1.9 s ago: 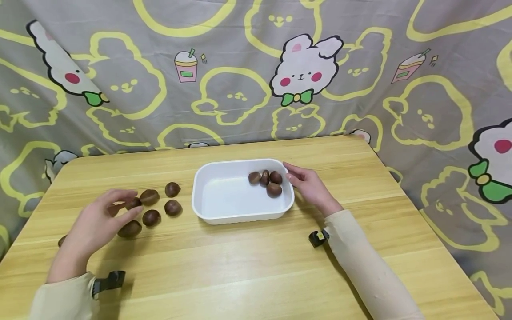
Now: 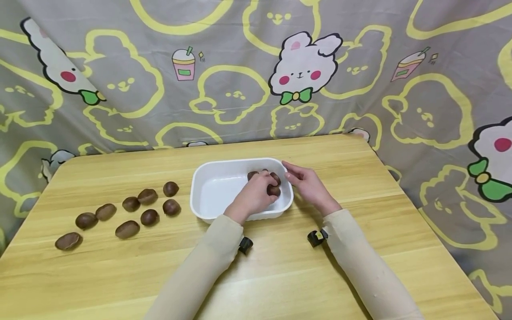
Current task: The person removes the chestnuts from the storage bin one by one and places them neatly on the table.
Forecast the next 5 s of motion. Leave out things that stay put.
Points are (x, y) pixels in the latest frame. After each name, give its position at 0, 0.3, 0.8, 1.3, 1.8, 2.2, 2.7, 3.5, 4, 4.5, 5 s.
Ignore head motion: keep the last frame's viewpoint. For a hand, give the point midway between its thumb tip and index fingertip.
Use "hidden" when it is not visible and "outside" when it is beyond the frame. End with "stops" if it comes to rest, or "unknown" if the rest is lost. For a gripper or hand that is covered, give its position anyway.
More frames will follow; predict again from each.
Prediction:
brown chestnut: (274, 190) (274, 192) (272, 190) (263, 186) (236, 183) (214, 184) (178, 192) (114, 219) (100, 234) (100, 239) (101, 239)
left hand: (277, 194) (275, 195) (271, 195) (266, 188) (239, 184) (216, 186) (179, 193) (112, 218) (97, 235) (97, 237) (92, 235)

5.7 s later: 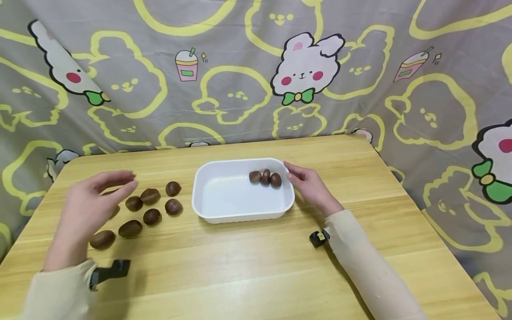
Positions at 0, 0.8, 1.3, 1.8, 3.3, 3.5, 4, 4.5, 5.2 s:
brown chestnut: (255, 177) (255, 177) (255, 177) (256, 177) (232, 173) (217, 181) (180, 203) (172, 227) (172, 229)
left hand: (133, 178) (255, 165) (261, 176) (254, 181) (234, 175) (220, 183) (183, 205) (174, 227) (174, 228)

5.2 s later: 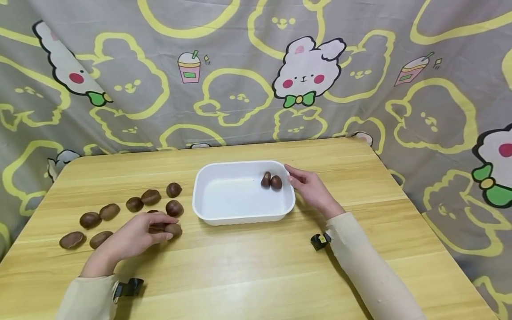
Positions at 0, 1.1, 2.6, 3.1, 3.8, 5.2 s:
brown chestnut: (266, 180) (266, 180) (266, 180) (266, 180) (266, 182) (254, 175)
left hand: (175, 229) (170, 223) (254, 169) (268, 175) (266, 185) (256, 177)

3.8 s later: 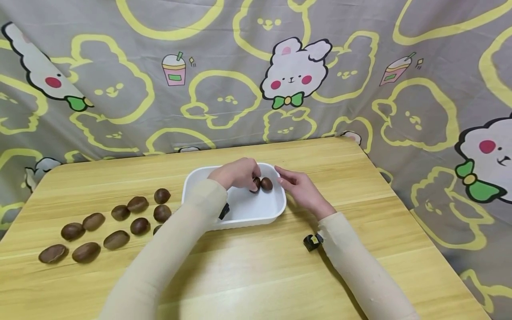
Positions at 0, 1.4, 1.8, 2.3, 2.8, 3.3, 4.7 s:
brown chestnut: (256, 184) (244, 178) (230, 179) (209, 191) (187, 209) (163, 233) (141, 249)
left hand: (257, 188) (245, 180) (232, 181) (209, 191) (185, 210) (158, 232) (140, 246)

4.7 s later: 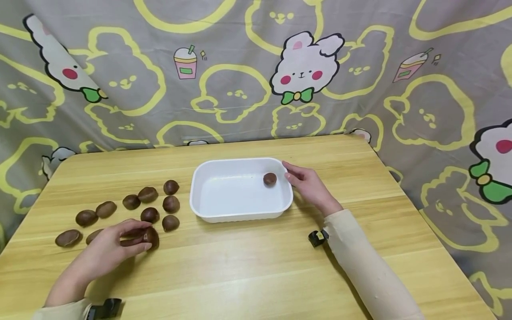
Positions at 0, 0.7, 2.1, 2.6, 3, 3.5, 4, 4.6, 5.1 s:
brown chestnut: (270, 180) (270, 180) (270, 180) (270, 180) (270, 180) (270, 179) (269, 182) (256, 171) (237, 173)
left hand: (150, 236) (145, 218) (256, 162) (269, 173) (273, 182) (272, 184) (271, 186) (259, 174) (239, 178)

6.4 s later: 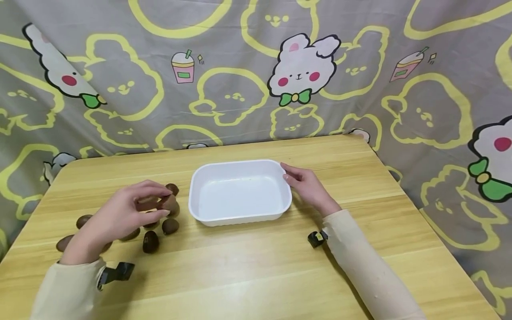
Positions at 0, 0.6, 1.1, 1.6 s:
brown chestnut: (167, 205) (134, 231) (128, 251) (130, 254)
left hand: (170, 205) (136, 231) (130, 254) (133, 255)

